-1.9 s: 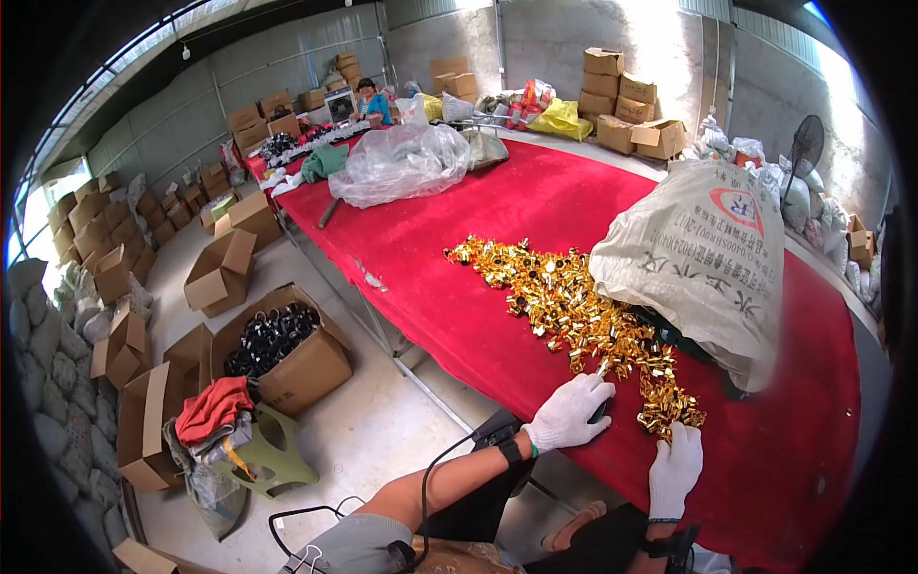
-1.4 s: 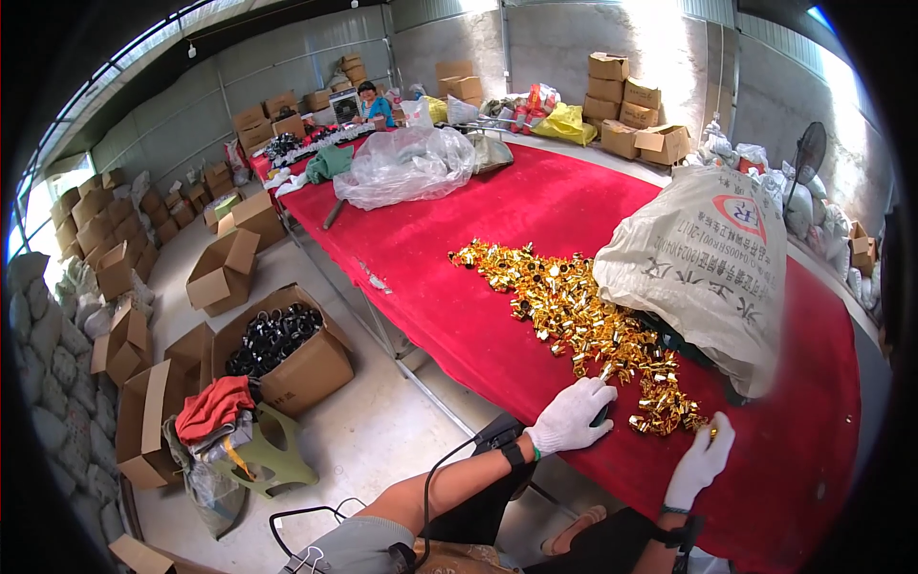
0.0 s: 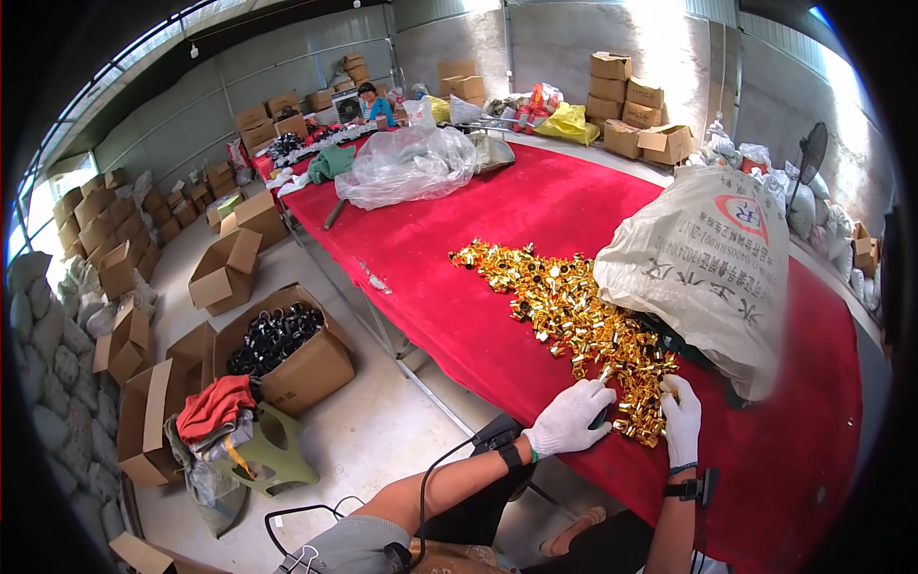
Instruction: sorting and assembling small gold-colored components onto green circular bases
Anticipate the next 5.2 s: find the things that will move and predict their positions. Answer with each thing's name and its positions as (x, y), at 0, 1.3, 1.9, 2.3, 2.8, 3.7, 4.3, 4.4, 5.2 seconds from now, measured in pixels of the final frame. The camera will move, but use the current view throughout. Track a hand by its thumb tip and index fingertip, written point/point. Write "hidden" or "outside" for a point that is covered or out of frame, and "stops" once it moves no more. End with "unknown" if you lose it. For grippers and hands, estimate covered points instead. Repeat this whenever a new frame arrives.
small gold component: (671, 392) (677, 392) (678, 391) (694, 388) (692, 387) (688, 384) hidden hidden hidden
pile of gold components: (581, 319) (581, 319) (581, 319) (581, 319) (581, 319) (581, 319) (581, 319) (581, 319) (595, 346)
left hand: (608, 425)/(611, 399) (609, 425)/(612, 399) (608, 425)/(612, 398) (607, 425)/(612, 397) (608, 426)/(613, 398) (608, 426)/(614, 398) (612, 422)/(619, 399) (597, 394)/(602, 382) (641, 370)/(654, 355)
right hand: (664, 396)/(666, 379) (670, 391)/(669, 378) (674, 389)/(672, 376) (687, 389)/(692, 374) (673, 393)/(674, 377) (681, 386)/(680, 373) (698, 391)/(699, 378) (691, 382)/(693, 373) (700, 381)/(701, 369)

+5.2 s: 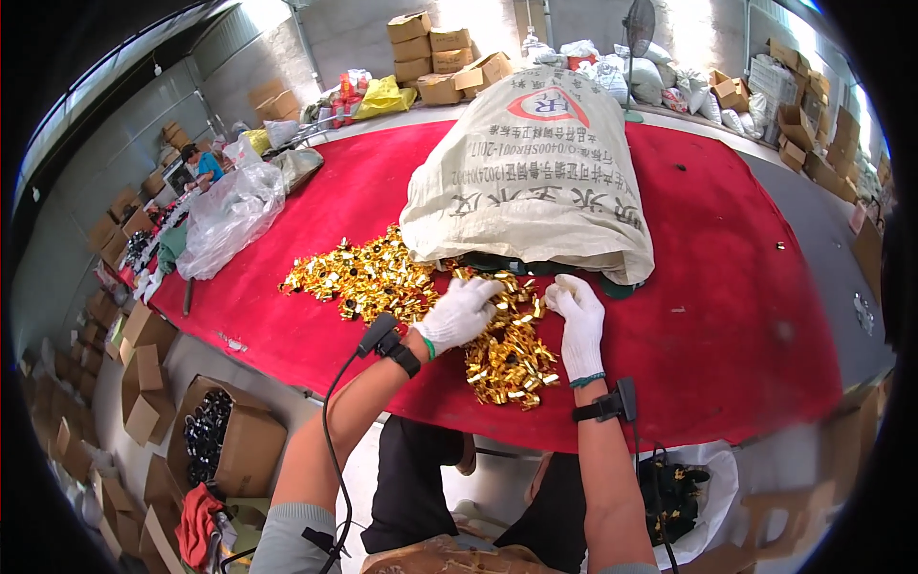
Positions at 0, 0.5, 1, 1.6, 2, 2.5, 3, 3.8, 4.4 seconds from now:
pile of gold components: (430, 309) (432, 317) (427, 319) (429, 323) (431, 324) (415, 323) (426, 328) (428, 324) (436, 326)
left hand: (490, 308)/(499, 287) (409, 275)/(417, 264) (393, 234)/(399, 220) (391, 273)/(416, 262) (427, 312)/(454, 299) (364, 253)/(374, 237) (389, 253)/(398, 241) (400, 284)/(410, 279) (387, 305)/(396, 292)

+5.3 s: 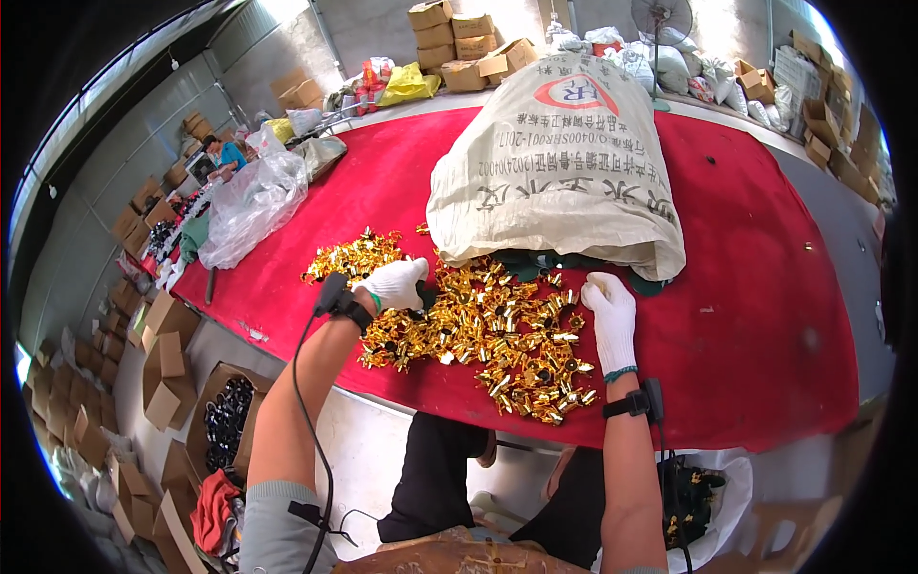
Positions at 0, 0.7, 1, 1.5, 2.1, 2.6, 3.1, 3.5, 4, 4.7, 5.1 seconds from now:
green circular base: (426, 294) (450, 340) (466, 371) (449, 448) (448, 490) (459, 497) hidden hidden hidden hidden hidden
small gold component: hidden hidden hidden (466, 459) (473, 491) (477, 496) (480, 511) hidden hidden hidden hidden
left hand: (417, 304)/(422, 275) (486, 245)/(478, 223) (428, 317)/(490, 330) (420, 404)/(476, 410) (423, 455)/(463, 465) (428, 467)/(480, 465) (451, 494)/(487, 482) (486, 519)/(495, 504) (479, 503)/(486, 489) (498, 504)/(501, 485) (489, 481)/(505, 481)
right hand: (588, 286)/(587, 276) (582, 286)/(584, 276) (613, 278)/(611, 263) (466, 466)/(461, 438) (473, 504)/(469, 480) (482, 504)/(476, 479) (475, 516)/(479, 497) (478, 518)/(479, 517) (470, 512)/(468, 510) (495, 504)/(483, 505) (483, 511)/(488, 485)

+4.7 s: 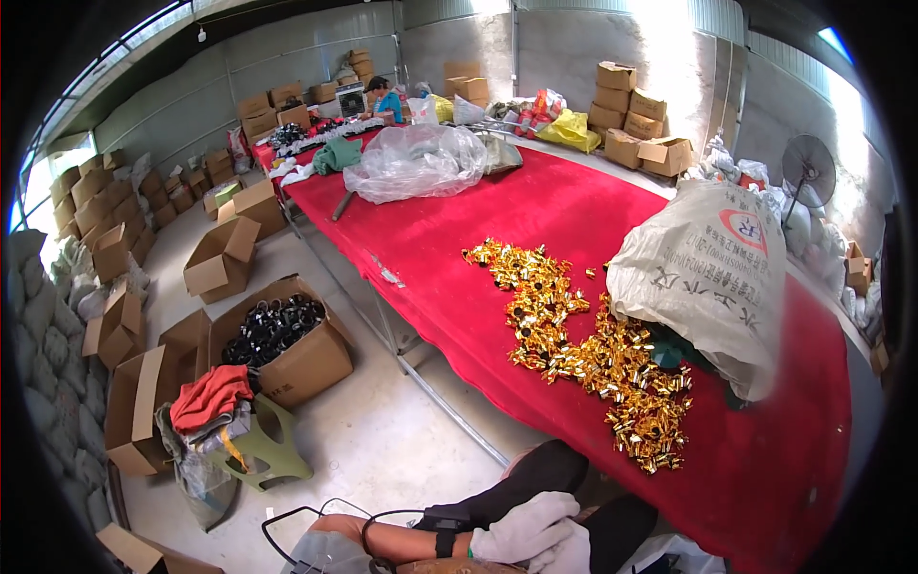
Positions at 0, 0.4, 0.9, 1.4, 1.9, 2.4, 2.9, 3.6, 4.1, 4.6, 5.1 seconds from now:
pile of gold components: (591, 352) (591, 352) (591, 352) (591, 352) (591, 352) (591, 352) (591, 352) (591, 352) (591, 352) (571, 371) (581, 368)
left hand: (565, 527)/(574, 512) (547, 508)/(557, 513) (549, 498)/(557, 499) (558, 520)/(570, 508) (564, 526)/(572, 513) (530, 475)/(543, 488) (519, 476)/(536, 490) (512, 478)/(532, 490) (455, 273)/(449, 265) (485, 244)/(487, 247) (548, 284)/(552, 283)
right hand: (549, 529)/(538, 526) (528, 532)/(542, 512) (515, 527)/(533, 514) (540, 521)/(530, 519) (546, 529)/(538, 525) (579, 480)/(596, 440) (592, 435)/(605, 395) (536, 368)/(542, 343) (529, 425)/(542, 385) (519, 428)/(539, 397) (523, 422)/(542, 395)

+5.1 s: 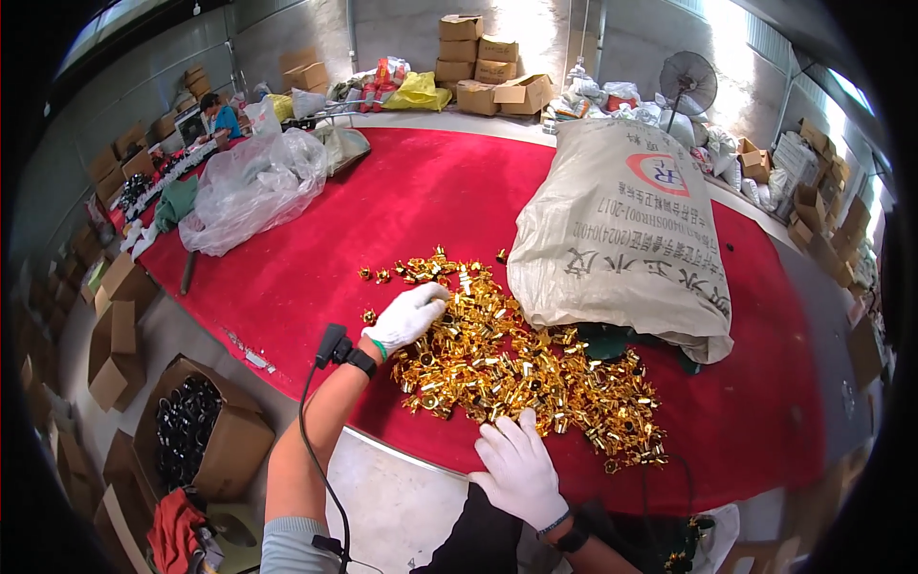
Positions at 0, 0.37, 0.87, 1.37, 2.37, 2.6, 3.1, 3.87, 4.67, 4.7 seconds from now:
green circular base: hidden hidden hidden hidden hidden hidden hidden (500, 534) (512, 565) (511, 562)
small gold component: hidden hidden hidden hidden hidden hidden hidden (515, 542) (522, 565) (520, 562)
pile of gold components: (509, 370) (514, 369) (503, 381) (513, 378) (517, 391) (511, 383) (540, 379) (525, 368) stops
left hand: (442, 304)/(445, 298) (474, 301)/(479, 286) (394, 264)/(404, 254) (465, 299)/(490, 289) (478, 268)/(491, 255) (473, 290)/(498, 290) (509, 339)/(539, 339) (481, 491)/(533, 497) (506, 547)/(538, 538) (485, 535)/(534, 532)
right hand: (475, 480)/(484, 449) (476, 480)/(487, 448) (480, 471)/(482, 458) (473, 480)/(483, 450) (471, 481)/(481, 456) (470, 482)/(483, 451) (469, 470)/(482, 445) (513, 553)/(522, 532) (517, 572)/(524, 559) outside/(525, 552)

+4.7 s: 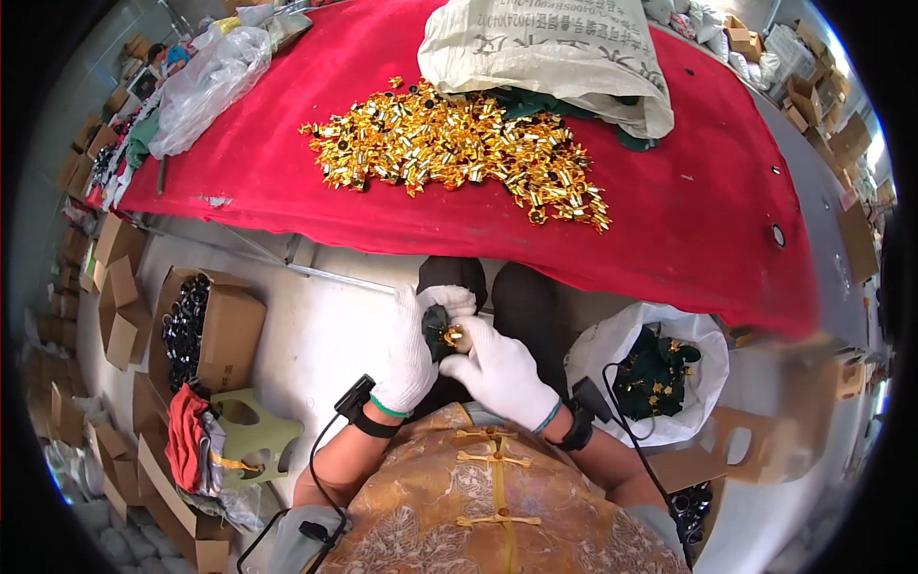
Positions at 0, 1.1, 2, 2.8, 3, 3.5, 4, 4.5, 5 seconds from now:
green circular base: (438, 331) hidden hidden hidden hidden hidden (454, 344) (453, 336) (463, 338)
small gold component: (452, 336) hidden (486, 329) hidden hidden hidden hidden hidden hidden
left hand: (399, 286)/(462, 297) (455, 315)/(470, 318) (468, 293)/(489, 273) (491, 302)/(503, 314) (511, 317)/(500, 302) (473, 316)/(482, 314) (450, 305)/(484, 322) (453, 295)/(482, 315) (480, 324)/(482, 311)
right hand: (444, 360)/(461, 329) (449, 355)/(458, 338) (488, 334)/(480, 310) (484, 346)/(479, 320) (486, 346)/(470, 339) (466, 347)/(465, 331) (451, 361)/(465, 342) (441, 350)/(461, 331) (452, 339)/(462, 332)

